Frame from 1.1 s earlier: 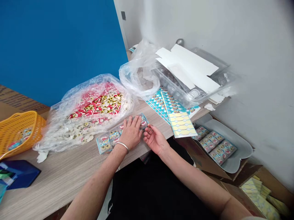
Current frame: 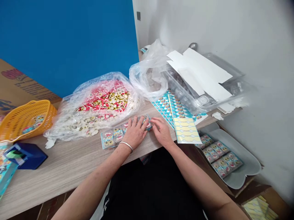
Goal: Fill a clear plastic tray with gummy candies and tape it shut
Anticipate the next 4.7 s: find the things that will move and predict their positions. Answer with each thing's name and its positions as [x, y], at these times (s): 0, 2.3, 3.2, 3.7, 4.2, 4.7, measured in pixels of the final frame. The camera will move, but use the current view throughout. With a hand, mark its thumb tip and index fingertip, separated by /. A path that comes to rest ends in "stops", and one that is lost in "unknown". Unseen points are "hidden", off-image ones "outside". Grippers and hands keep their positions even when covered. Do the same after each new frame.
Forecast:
clear plastic tray of gummy candies: [126, 133] hidden hidden [118, 134] [116, 132] [117, 131]
piece of clear tape: hidden hidden [32, 168] [110, 116] [141, 120] [142, 121]
right hand: [154, 125]/[150, 121] [13, 170]/[21, 165] [34, 168]/[35, 169] [104, 115]/[112, 117] [142, 121]/[147, 122] [142, 124]/[146, 123]

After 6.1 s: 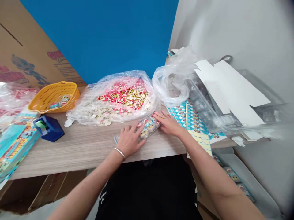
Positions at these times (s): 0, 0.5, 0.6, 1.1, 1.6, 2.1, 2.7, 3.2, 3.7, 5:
clear plastic tray of gummy candies: [139, 130] [144, 131] [144, 131] [145, 131] [145, 131] [146, 132] [146, 132] [146, 132] [146, 132] [143, 132]
left hand: [143, 140]/[144, 125] [151, 138]/[150, 125] [151, 139]/[151, 126] [151, 139]/[151, 126] [153, 139]/[153, 127] [152, 137]/[153, 126] [153, 137]/[155, 126] [153, 136]/[154, 126] [152, 136]/[155, 125] [151, 136]/[157, 126]
right hand: [162, 126]/[152, 115] [161, 128]/[161, 126] [158, 128]/[160, 127] [162, 124]/[162, 128] [158, 128]/[159, 131] [159, 128]/[159, 130] [158, 128]/[159, 131] [158, 128]/[159, 131] [159, 129]/[159, 131] [164, 126]/[160, 121]

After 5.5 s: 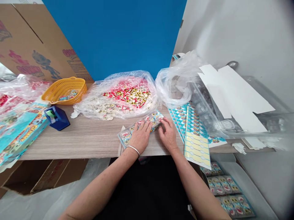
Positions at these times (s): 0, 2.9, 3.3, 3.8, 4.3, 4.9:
clear plastic tray of gummy candies: [141, 128] [132, 134] [141, 127] [142, 126] stops
piece of clear tape: hidden [112, 118] [157, 126] [157, 125] [156, 126] hidden
left hand: [148, 133]/[152, 123] [149, 131]/[152, 124] [148, 130]/[152, 122] [149, 131]/[157, 122] [148, 130]/[156, 123] [139, 141]/[143, 129]
right hand: [161, 127]/[159, 120] [107, 117]/[112, 120] [158, 125]/[161, 129] [158, 124]/[160, 129] [157, 126]/[160, 131] [155, 127]/[151, 123]

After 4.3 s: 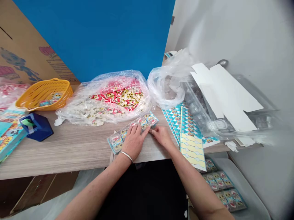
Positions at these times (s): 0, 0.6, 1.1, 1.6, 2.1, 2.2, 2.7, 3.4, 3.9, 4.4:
clear plastic tray of gummy candies: [133, 131] [135, 131] [144, 130] [145, 130] [145, 131] [145, 131] [145, 131] [145, 129] [147, 127] [147, 128]
left hand: [141, 136]/[149, 127] [132, 148]/[136, 135] [145, 144]/[147, 132] [143, 144]/[147, 132] [138, 148]/[144, 132] [138, 149]/[144, 133] [138, 148]/[148, 137] [140, 149]/[149, 137] [146, 139]/[149, 130] [146, 140]/[150, 131]
right hand: [150, 130]/[154, 135] [149, 131]/[144, 127] [153, 136]/[154, 133] [146, 140]/[148, 143] [143, 143]/[146, 146] [142, 144]/[146, 146] [142, 143]/[144, 145] [152, 131]/[154, 132] [153, 134]/[154, 132] [151, 130]/[152, 134]

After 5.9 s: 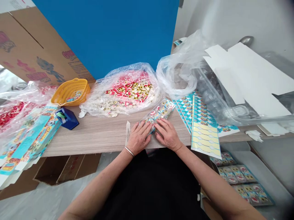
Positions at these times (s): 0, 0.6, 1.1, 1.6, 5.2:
right hand: [157, 133]/[153, 126] [157, 133]/[153, 128] [159, 125]/[156, 125] [157, 126]/[156, 127] [62, 128]/[67, 128]

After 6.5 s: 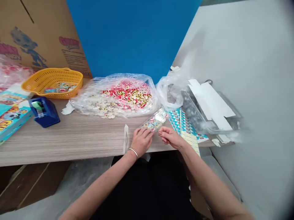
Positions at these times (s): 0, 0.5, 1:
right hand: [159, 132]/[162, 136] [157, 135]/[158, 139] [153, 134]/[157, 139]

